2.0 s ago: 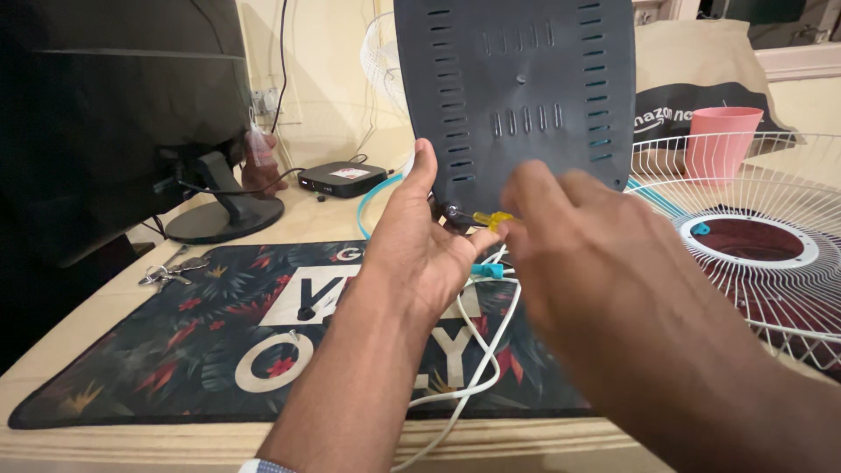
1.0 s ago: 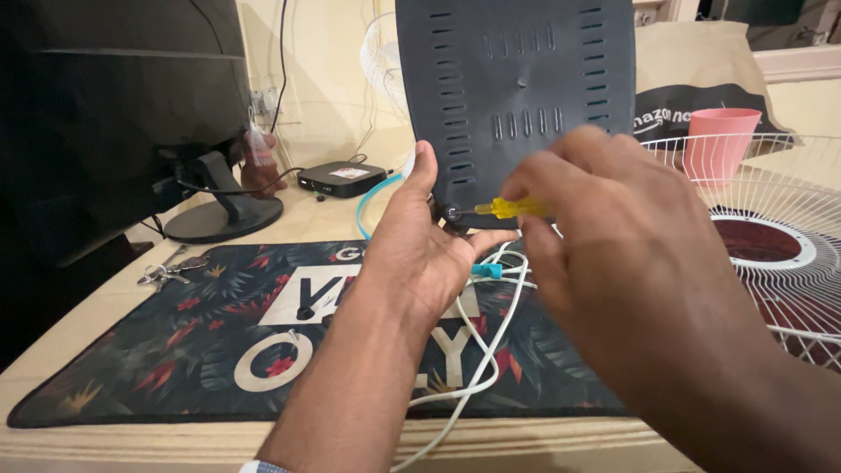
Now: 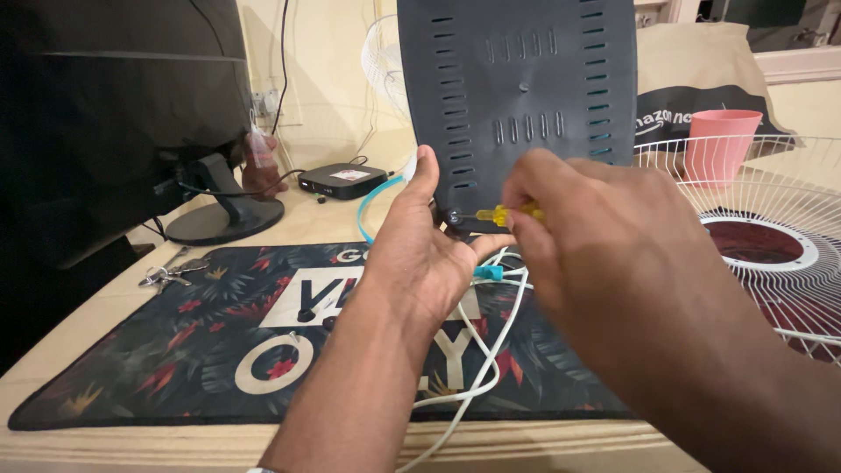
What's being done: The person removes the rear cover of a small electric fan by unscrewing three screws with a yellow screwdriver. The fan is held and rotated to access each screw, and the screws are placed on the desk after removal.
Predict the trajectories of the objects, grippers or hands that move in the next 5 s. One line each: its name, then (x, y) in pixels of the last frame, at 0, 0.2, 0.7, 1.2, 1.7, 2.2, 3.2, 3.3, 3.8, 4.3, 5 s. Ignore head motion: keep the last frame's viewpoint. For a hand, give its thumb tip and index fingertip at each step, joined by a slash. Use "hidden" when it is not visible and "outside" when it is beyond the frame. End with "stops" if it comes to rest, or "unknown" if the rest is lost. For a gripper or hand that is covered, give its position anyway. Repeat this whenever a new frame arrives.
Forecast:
yellow screwdriver: (510, 215) (495, 220) (505, 219) (510, 230) (527, 228) (528, 220) (542, 222) (545, 219) (532, 228) (529, 222) (543, 224)
right hand: (506, 219)/(523, 203) (517, 235)/(510, 216) (517, 240)/(516, 208) (520, 247)/(516, 223) (535, 251)/(513, 226) (538, 229)/(543, 215) (564, 232)/(561, 226) (566, 230)/(564, 227) (540, 246)/(536, 211) (552, 241)/(533, 215) (556, 233)/(560, 213)

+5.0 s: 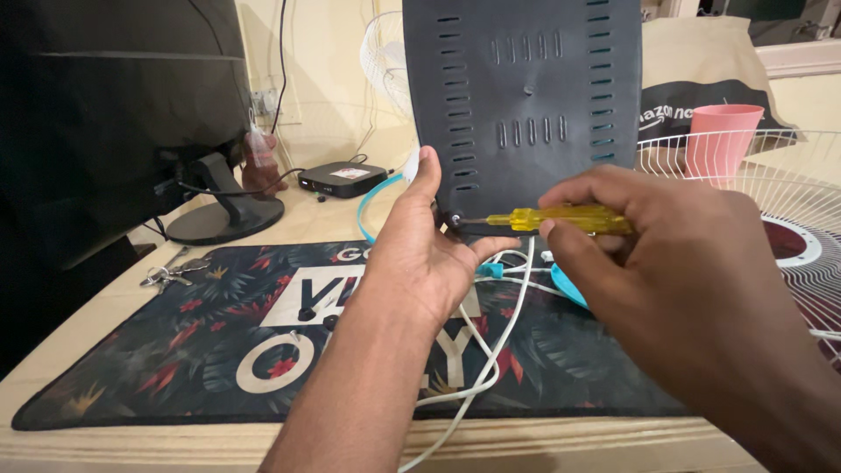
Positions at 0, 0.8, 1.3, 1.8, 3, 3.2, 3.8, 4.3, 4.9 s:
small electric fan with dark grey vented base: (527, 113) (529, 114) (529, 113) (530, 115) (509, 104) (513, 108) (512, 123) (540, 133) (539, 137)
yellow screwdriver: (544, 219) (545, 219) (553, 213) (546, 215) (633, 282) (643, 319) (541, 325) hidden hidden
black rubber foot with screw: (455, 219) (456, 220) (456, 219) (458, 222) (435, 210) (438, 212) (442, 230) (459, 239) (460, 245)
left hand: (422, 146)/(460, 161) (422, 149)/(462, 160) (423, 150)/(463, 156) (423, 149)/(461, 158) (401, 144)/(449, 158) (400, 146)/(444, 160) (408, 165)/(448, 169) (431, 167)/(461, 175) (428, 172)/(452, 201)
right hand: (556, 228)/(561, 209) (555, 217)/(557, 222) (564, 204)/(572, 231) (557, 213)/(565, 227) (645, 294)/(659, 284) (637, 329)/(654, 317) (556, 317)/(567, 294) (449, 252)/(478, 227) (454, 258)/(468, 229)

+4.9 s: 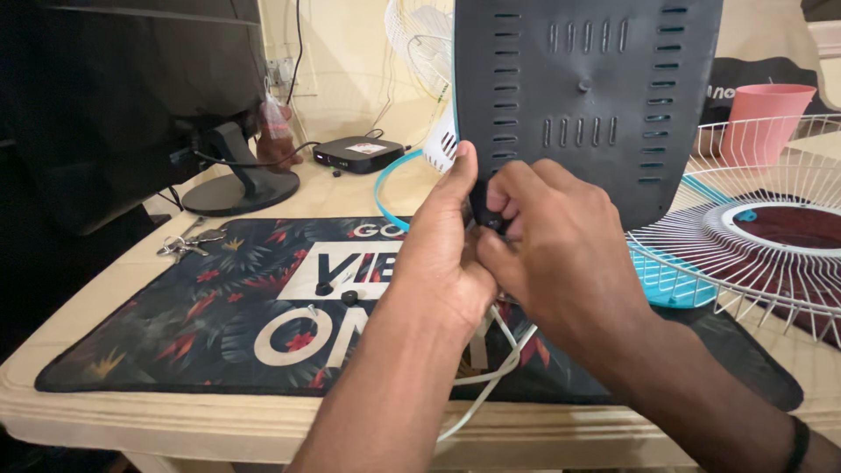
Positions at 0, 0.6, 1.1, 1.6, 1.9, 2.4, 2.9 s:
small electric fan with dark grey vented base: (582, 109) (587, 110) (592, 113) (577, 114) (572, 128) (559, 147) (549, 168)
black rubber foot with screw: (491, 222) (494, 220) (502, 215) (515, 235) (539, 235) (527, 241) (514, 236)
left hand: (459, 145)/(483, 177) (466, 146)/(489, 159) (474, 149)/(486, 153) (454, 147)/(477, 148) (452, 169)/(466, 167) (464, 213)/(468, 198) (469, 263)/(445, 214)
right hand: (484, 235)/(501, 206) (494, 230)/(500, 209) (504, 223)/(515, 209) (512, 253)/(524, 237) (523, 251)/(539, 241) (514, 251)/(535, 231) (499, 248)/(505, 237)

